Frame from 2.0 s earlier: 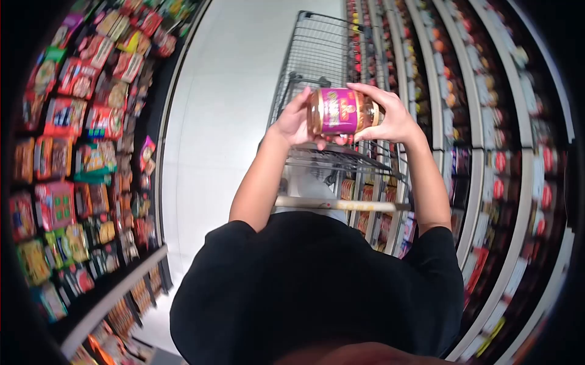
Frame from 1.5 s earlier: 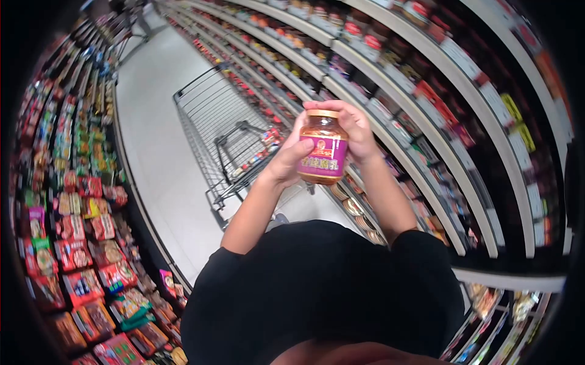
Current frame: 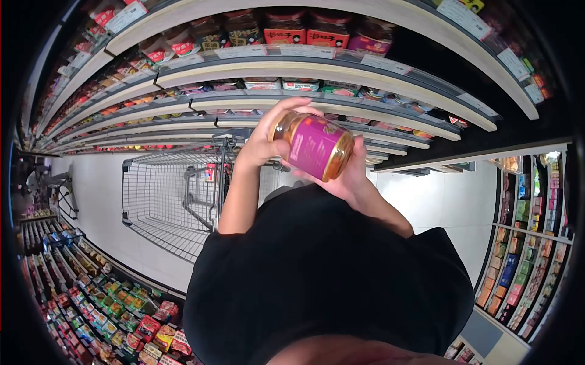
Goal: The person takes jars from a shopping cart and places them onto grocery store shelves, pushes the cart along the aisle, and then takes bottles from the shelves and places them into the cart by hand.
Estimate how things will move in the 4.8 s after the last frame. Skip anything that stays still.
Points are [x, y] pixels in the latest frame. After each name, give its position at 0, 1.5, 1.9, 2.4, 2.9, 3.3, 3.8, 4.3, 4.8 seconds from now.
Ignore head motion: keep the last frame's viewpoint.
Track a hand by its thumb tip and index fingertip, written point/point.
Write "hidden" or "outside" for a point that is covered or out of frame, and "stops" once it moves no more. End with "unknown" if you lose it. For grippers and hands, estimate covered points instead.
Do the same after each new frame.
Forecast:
glass jar with purple label and gold lid: [313, 146] [274, 117] [290, 130] [304, 140] [305, 139] [308, 123] [414, 67] [419, 54] [407, 52]
left hand: [288, 146]/[310, 101] [251, 131]/[268, 99] [301, 164]/[279, 99] [283, 151]/[292, 125] [285, 131]/[292, 94] [303, 164]/[281, 90] [342, 115]/[341, 70] [301, 103]/[301, 77] [313, 96]/[313, 81]
right hand: [366, 132]/[304, 125] [315, 139]/[306, 147] [319, 128]/[283, 148] [330, 124]/[288, 137] [335, 134]/[299, 123] [319, 153]/[324, 102] [389, 79]/[424, 65] [413, 64]/[424, 46] [413, 64]/[425, 49]

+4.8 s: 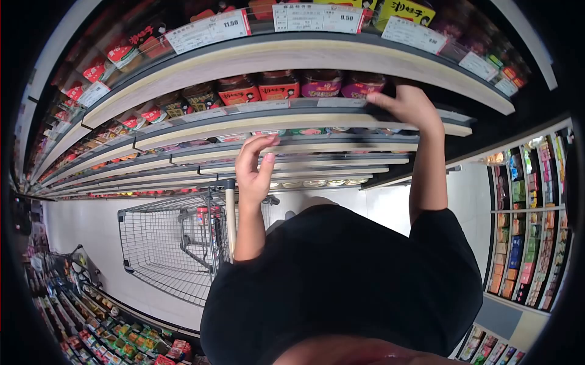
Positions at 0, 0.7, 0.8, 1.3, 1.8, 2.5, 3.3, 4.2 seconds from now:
red-lidded jar with red, blue and cream label: [202, 216] [202, 216] [202, 216] [202, 216] [202, 216] [206, 226] [201, 229] [199, 299]
wire shopping cart: [175, 242] [175, 242] [175, 242] [175, 288] [177, 304] [162, 268] [177, 257] [216, 262]
left hand: [272, 153]/[270, 138] [248, 244]/[233, 241] [245, 259]/[230, 257] [228, 282]/[218, 278] [192, 307]/[185, 302] [184, 277]/[176, 275] [199, 280]/[192, 279] [225, 335]/[215, 317]
right hand: [368, 97]/[381, 74] [268, 184]/[262, 184] [255, 200]/[247, 200] [229, 258]/[220, 257] [206, 288]/[201, 284] [198, 227]/[196, 228] [204, 229]/[192, 230] [193, 319]/[180, 306]

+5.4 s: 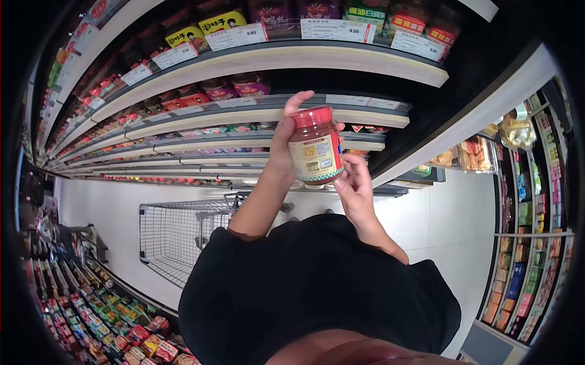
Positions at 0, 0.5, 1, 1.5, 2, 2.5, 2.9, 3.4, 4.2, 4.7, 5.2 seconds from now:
red-lidded jar with red, blue and cream label: [315, 147] [302, 148] [303, 134] [296, 131] [284, 100] [294, 84] [283, 83] [286, 80] hidden hidden hidden
wire shopping cart: [183, 235] [183, 235] [183, 235] [183, 235] [183, 235] [183, 235] [183, 235] [183, 235] [207, 249] [183, 250] [141, 231]
left hand: [282, 116]/[310, 94] [278, 120]/[299, 102] [293, 126]/[284, 102] [300, 132]/[289, 93] [297, 126]/[282, 98] [293, 97]/[283, 76] [271, 95]/[263, 72] [275, 100]/[266, 76] [247, 268]/[239, 270] [227, 300]/[224, 308] [145, 265]/[145, 267]
right hand: [334, 182]/[340, 153] [316, 180]/[311, 146] [299, 165]/[324, 127] [295, 162]/[306, 116] [292, 106]/[285, 85] [291, 93]/[298, 73] [289, 88]/[298, 62] [280, 87]/[284, 71] [262, 232]/[256, 231] [223, 238]/[223, 234] [143, 214]/[142, 211]

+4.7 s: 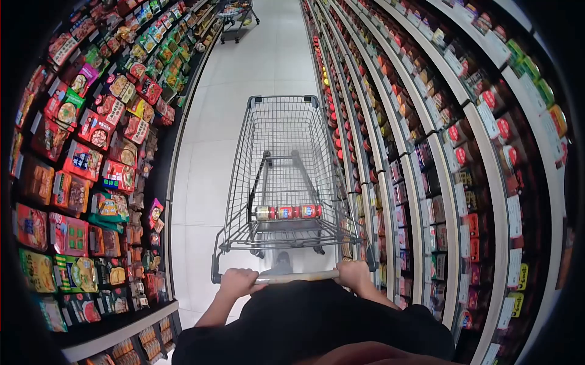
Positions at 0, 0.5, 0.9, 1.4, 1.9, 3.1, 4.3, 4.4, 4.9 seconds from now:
wire shopping cart: [285, 182] [283, 85] [292, 36] [284, 9] outside outside outside outside outside
left hand: [265, 286]/[251, 281] [265, 141]/[259, 138] [271, 76]/[266, 77] [269, 33]/[265, 35] [271, 9]/[269, 10] outside outside stops
right hand: [337, 274]/[342, 272] [333, 139]/[335, 136] [324, 74]/[326, 74] [308, 35]/[311, 36] [301, 10]/[304, 11] outside outside stops

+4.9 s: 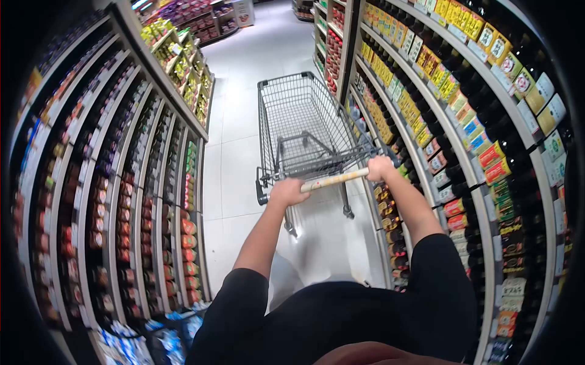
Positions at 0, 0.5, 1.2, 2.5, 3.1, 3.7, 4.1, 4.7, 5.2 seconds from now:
wire shopping cart: [306, 139] [247, 102] [219, 78] [229, 62] [255, 51] [290, 38] [300, 41] [317, 42] [330, 33]
left hand: [309, 195]/[301, 190] [210, 120]/[206, 126] [188, 82]/[186, 86] [224, 53]/[225, 54] [267, 42]/[268, 43] [291, 34]/[294, 36] [300, 36]/[306, 38] [326, 39]/[329, 43] [342, 24]/[343, 25]
right hand: [370, 177]/[372, 172] [245, 158]/[249, 150] [193, 111]/[197, 117] [213, 74]/[214, 77] [248, 50]/[251, 52] [281, 42]/[283, 44] [278, 45]/[276, 46] [299, 36]/[300, 35] [292, 41]/[293, 41]

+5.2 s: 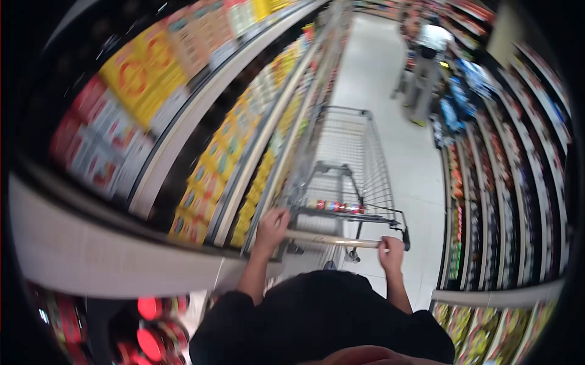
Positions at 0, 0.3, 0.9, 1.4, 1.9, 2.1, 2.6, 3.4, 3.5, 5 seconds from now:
wire shopping cart: [338, 181] [329, 189] [340, 193] [341, 192] [339, 193] [340, 191] [339, 191] [341, 192] [337, 193] [343, 194]
dark bottle with yellow label and gold cap: [193, 201] [193, 201] [193, 201] [193, 201] [193, 201] [193, 201] [193, 201] [193, 201] [184, 199] [216, 197]
left hand: [284, 214]/[285, 211] [234, 199]/[223, 187] [169, 191]/[156, 198] [158, 206]/[152, 202] [160, 208]/[156, 203] [161, 205]/[155, 204] [172, 191]/[160, 205] [195, 189]/[171, 186] [196, 188]/[173, 185] [230, 204]/[234, 188]
right hand: [384, 242]/[384, 238] [381, 230]/[382, 229] stops

